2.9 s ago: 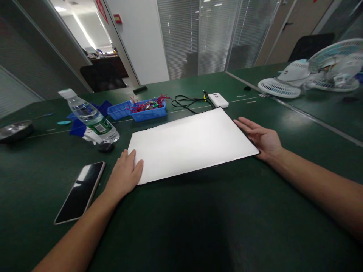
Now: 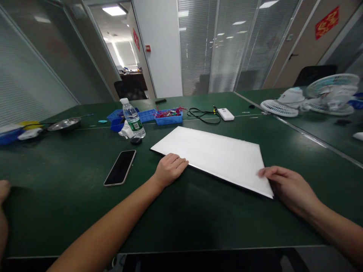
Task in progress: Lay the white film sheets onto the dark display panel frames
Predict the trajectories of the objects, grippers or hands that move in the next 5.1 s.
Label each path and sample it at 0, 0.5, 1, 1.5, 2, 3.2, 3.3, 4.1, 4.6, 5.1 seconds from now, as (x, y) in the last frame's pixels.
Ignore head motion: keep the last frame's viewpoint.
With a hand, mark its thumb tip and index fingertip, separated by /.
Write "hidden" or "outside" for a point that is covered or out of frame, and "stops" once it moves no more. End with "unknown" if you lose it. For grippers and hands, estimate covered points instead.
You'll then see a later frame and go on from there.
dark display panel: (213, 159) (280, 186) (296, 181) (290, 179) (278, 168) (193, 147) (204, 152) stops
matte white film sheet: (214, 156) (290, 168) (312, 158) (313, 154) (314, 144) (308, 143) (309, 143) (267, 91) (215, 144) (205, 150)
translucent gray film sheet: hidden hidden hidden hidden (302, 170) (281, 151) stops
left hand: (186, 162)/(188, 164) (243, 158)/(240, 161) (273, 158)/(283, 157) (271, 155)/(270, 156) (255, 166)/(247, 169) (185, 175)/(188, 170) (184, 175)/(185, 157) (173, 168)/(169, 152) (164, 153)/(164, 147) (166, 159)/(166, 153)

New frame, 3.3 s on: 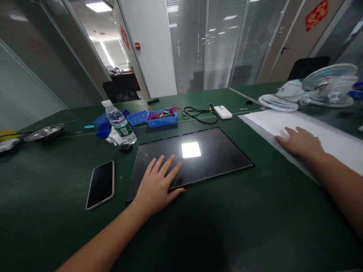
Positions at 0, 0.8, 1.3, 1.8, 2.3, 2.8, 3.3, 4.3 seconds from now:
matte white film sheet: (315, 140) (269, 85) (214, 148) (203, 156) stops
left hand: (181, 186)/(180, 165) (167, 179)/(163, 159) (156, 163)/(157, 155) (159, 168)/(159, 161) (153, 173)/(160, 161) (157, 168)/(157, 158) (158, 169)/(161, 160) (159, 170)/(161, 161)
right hand: (275, 134)/(285, 128) (273, 127)/(272, 118) (225, 165)/(216, 160) (232, 176)/(216, 163) (243, 142)/(239, 142) (244, 144)/(240, 141) (265, 136)/(274, 136) (262, 136)/(269, 135)

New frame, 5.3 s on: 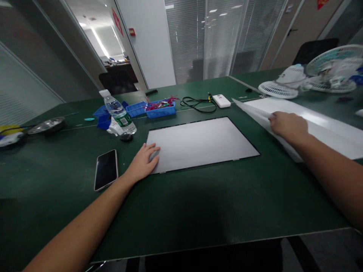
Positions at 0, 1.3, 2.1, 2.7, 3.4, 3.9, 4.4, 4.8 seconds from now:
matte white film sheet: (303, 122) (208, 141) (202, 143) (198, 144) stops
glossy white film sheet: (335, 144) (335, 144) (335, 144) (335, 144) (335, 144) (305, 125) (304, 125) (269, 102)
left hand: (158, 156)/(160, 149) (157, 153)/(160, 149) (155, 155)/(159, 148) (150, 157)/(158, 149) (157, 155)/(158, 149) stops
right hand: (269, 119)/(273, 120) (228, 162)/(215, 154) (238, 135)/(233, 133) (234, 137)/(230, 136) (262, 120)/(270, 112) (264, 124)/(273, 123) (266, 124)/(275, 121) (272, 108)/(278, 98)

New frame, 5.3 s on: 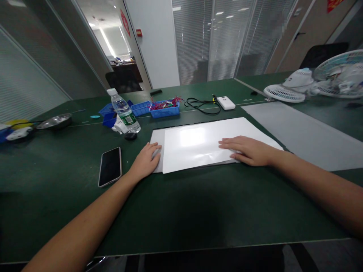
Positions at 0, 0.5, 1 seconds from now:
glossy white film sheet: (214, 144) (209, 144) (207, 144)
right hand: (233, 156)/(219, 147) (237, 137)/(228, 133) (249, 129)/(247, 128)

